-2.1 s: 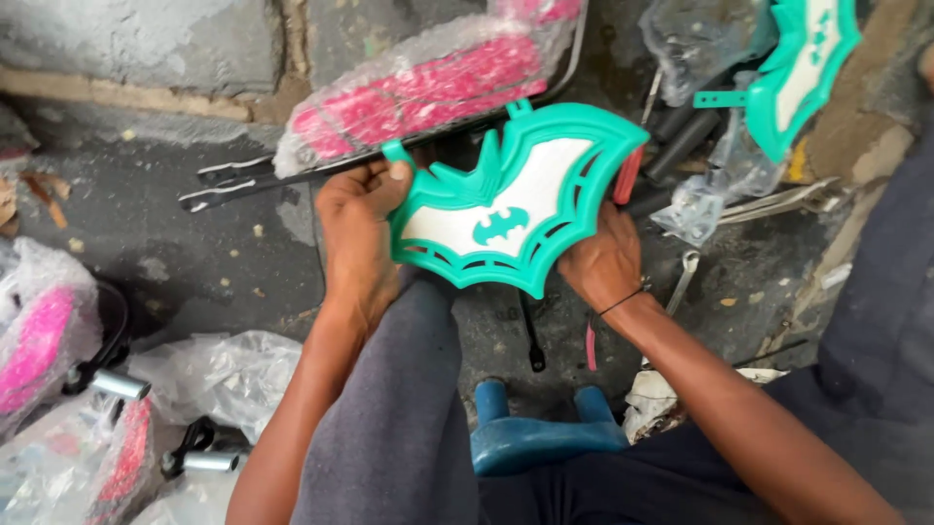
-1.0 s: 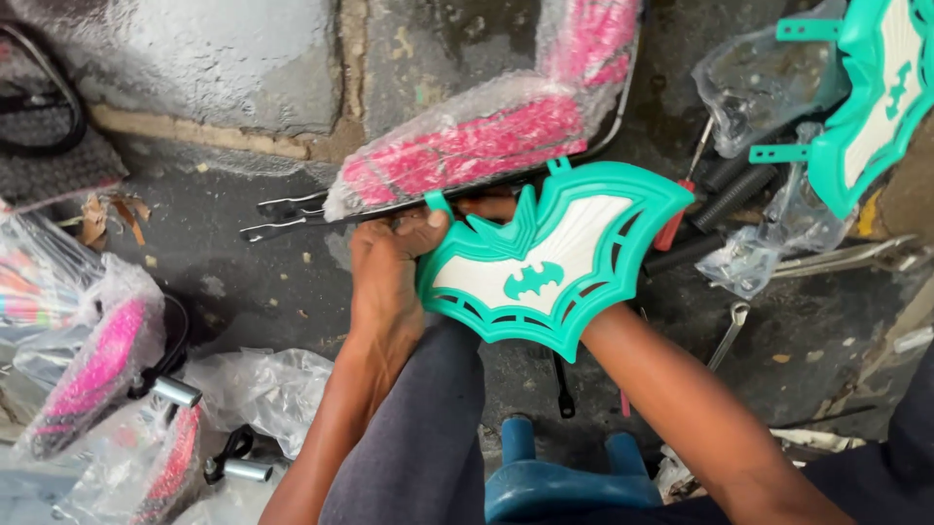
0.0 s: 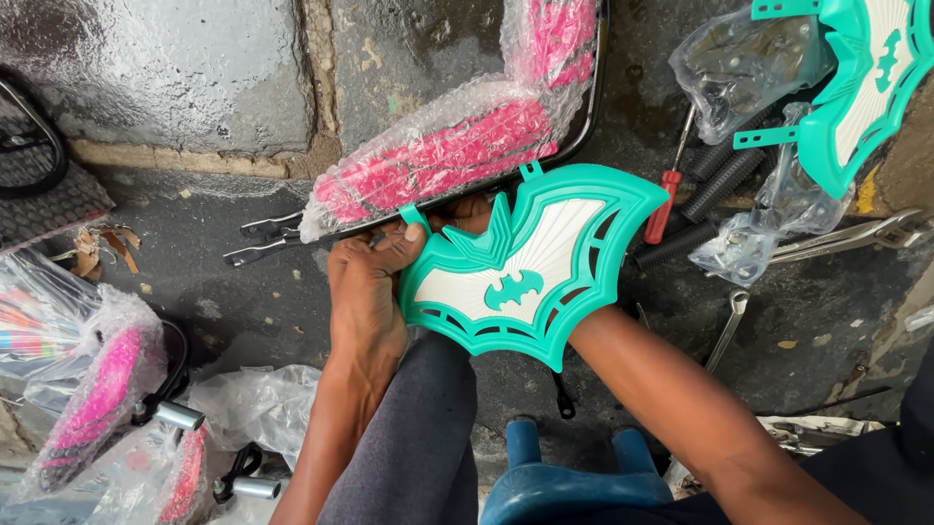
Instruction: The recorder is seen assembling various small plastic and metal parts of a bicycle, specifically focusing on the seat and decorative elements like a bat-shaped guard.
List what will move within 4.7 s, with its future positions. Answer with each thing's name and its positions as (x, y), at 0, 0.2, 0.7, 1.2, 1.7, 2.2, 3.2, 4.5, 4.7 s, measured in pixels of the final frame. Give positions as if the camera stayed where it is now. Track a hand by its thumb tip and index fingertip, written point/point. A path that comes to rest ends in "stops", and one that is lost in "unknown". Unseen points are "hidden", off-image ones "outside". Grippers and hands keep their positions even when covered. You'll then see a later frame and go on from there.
teal and white bat-shaped guard: (521, 271) (524, 271) (521, 271) (509, 255) (521, 267) (522, 263) (524, 260) (453, 266) (446, 276)
pink bubble-wrapped seat on black metal frame: (461, 152) (466, 152) (464, 152) (451, 140) (466, 148) (466, 145) (463, 136) (375, 143) (379, 155)
small silver screw: hidden hidden hidden hidden hidden hidden hidden (637, 192) (614, 186)
left hand: (419, 229)/(406, 212) (423, 229)/(408, 215) (421, 230)/(409, 215) (416, 224)/(400, 209) (427, 219)/(407, 218) (427, 220)/(414, 208) (416, 220)/(397, 217) (466, 240)/(420, 193) (459, 241)/(421, 210)
right hand: (451, 231)/(436, 217) (449, 231)/(436, 216) (450, 242)/(443, 224) (502, 278)/(495, 263) (537, 311)/(530, 298) (556, 321)/(549, 309) (515, 234)/(510, 226) (641, 200)/(643, 182) (549, 124)/(556, 117)

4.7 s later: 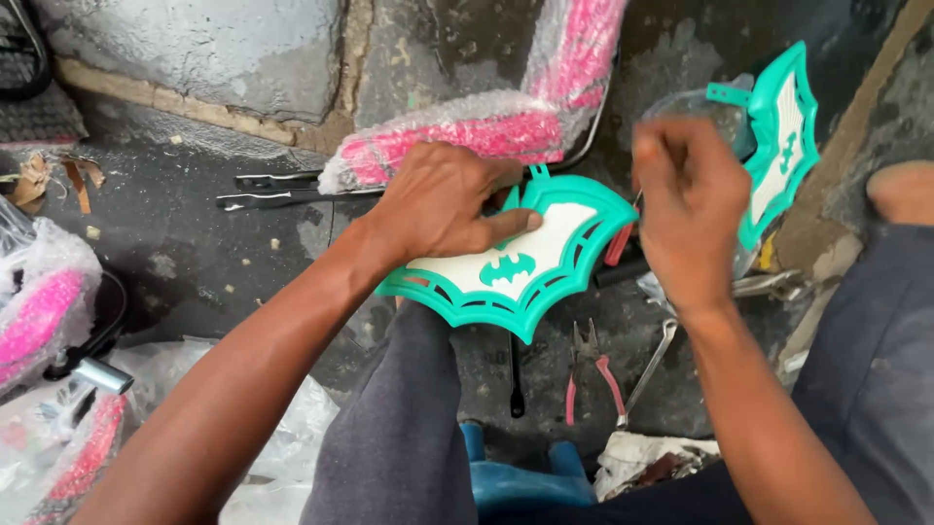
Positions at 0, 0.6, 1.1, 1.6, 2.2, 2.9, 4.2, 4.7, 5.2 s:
teal and white bat-shaped guard: (511, 254) (489, 255) (517, 231) (503, 230) (487, 232) (496, 246) (480, 244) (478, 248) (475, 239)
pink bubble-wrapped seat on black metal frame: (482, 137) (454, 137) (499, 115) (474, 112) (460, 119) (475, 121) (465, 124) stops
small silver screw: (659, 207) (614, 181) (573, 156) (538, 101) (491, 28) hidden hidden hidden hidden
left hand: (537, 224)/(497, 194) (559, 212)/(494, 190) (557, 228)/(549, 169) (562, 217)/(534, 183) (558, 213)/(507, 194) (535, 200)/(540, 161) (509, 170)/(488, 182) (512, 176)/(489, 188) (508, 174)/(478, 143)
right hand: (640, 144)/(642, 141) (507, 20)/(502, 19) (584, 161)/(580, 151) (540, 51)/(538, 48) (510, 57)/(515, 51) (583, 168)/(587, 148) (544, 190)/(504, 167) (537, 191)/(515, 170) (526, 194)/(504, 174)

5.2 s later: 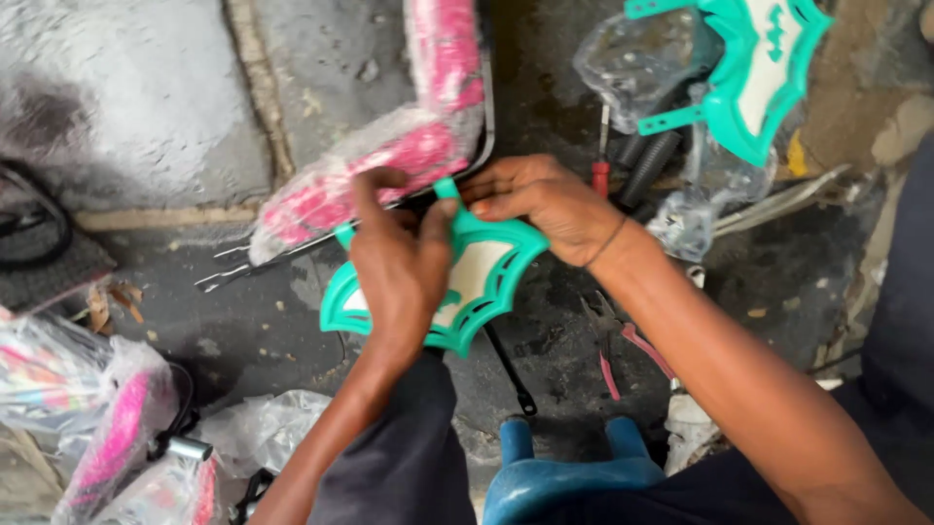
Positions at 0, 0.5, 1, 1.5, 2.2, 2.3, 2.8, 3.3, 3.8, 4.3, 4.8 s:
teal and white bat-shaped guard: (438, 274) (447, 265) (448, 260) (450, 266) (452, 265) (453, 265) (457, 266) (457, 267) (454, 270) (455, 269) (450, 264)
pink bubble-wrapped seat on black metal frame: (382, 168) (395, 156) (390, 153) (401, 160) (404, 156) (406, 155) (413, 155) (412, 157) (408, 160) (412, 160) (401, 154)
left hand: (448, 199)/(405, 179) (441, 203)/(391, 181) (450, 191)/(399, 179) (464, 188)/(415, 176) (462, 199)/(415, 185) (462, 199)/(416, 187) (469, 199)/(423, 184) (467, 202)/(421, 190) (464, 204)/(419, 191) (467, 204)/(422, 188) (460, 206)/(413, 194)
right hand: (484, 208)/(460, 191) (478, 205)/(453, 193) (566, 244)/(564, 241) (534, 239)/(533, 239) (472, 188)/(455, 173) (472, 190)/(454, 176) (474, 195)/(451, 178) (475, 194)/(452, 181) (472, 196)/(449, 186) (471, 187)/(449, 181) (475, 192)/(454, 196)

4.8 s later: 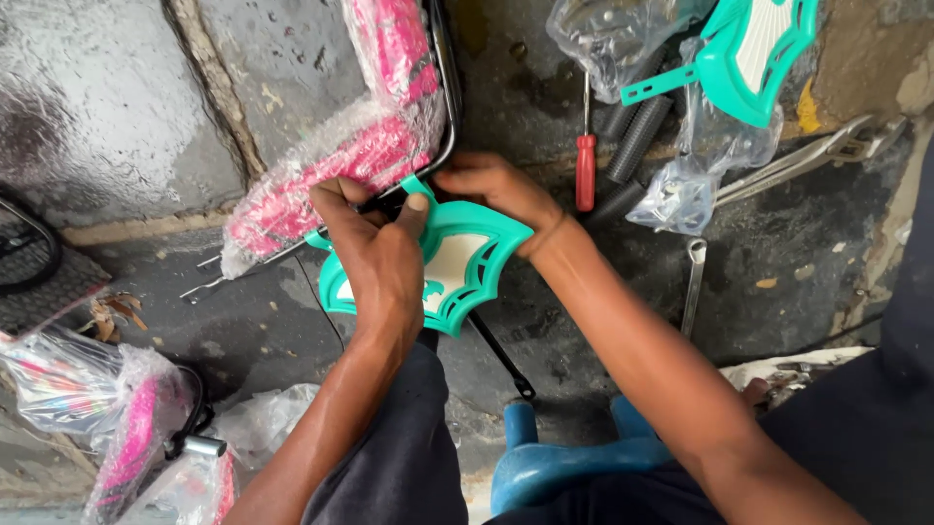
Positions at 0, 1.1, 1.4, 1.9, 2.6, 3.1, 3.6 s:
left hand: (421, 206)/(367, 204) (429, 199)/(374, 196) (423, 197)/(369, 195) (423, 196)/(370, 190) (431, 192)/(376, 190) stops
right hand: (444, 186)/(426, 193) (446, 193)/(430, 190) (475, 143)/(436, 173) (452, 215)/(428, 200) (449, 174)/(428, 177) (450, 176)/(431, 175) (454, 177)/(440, 181)

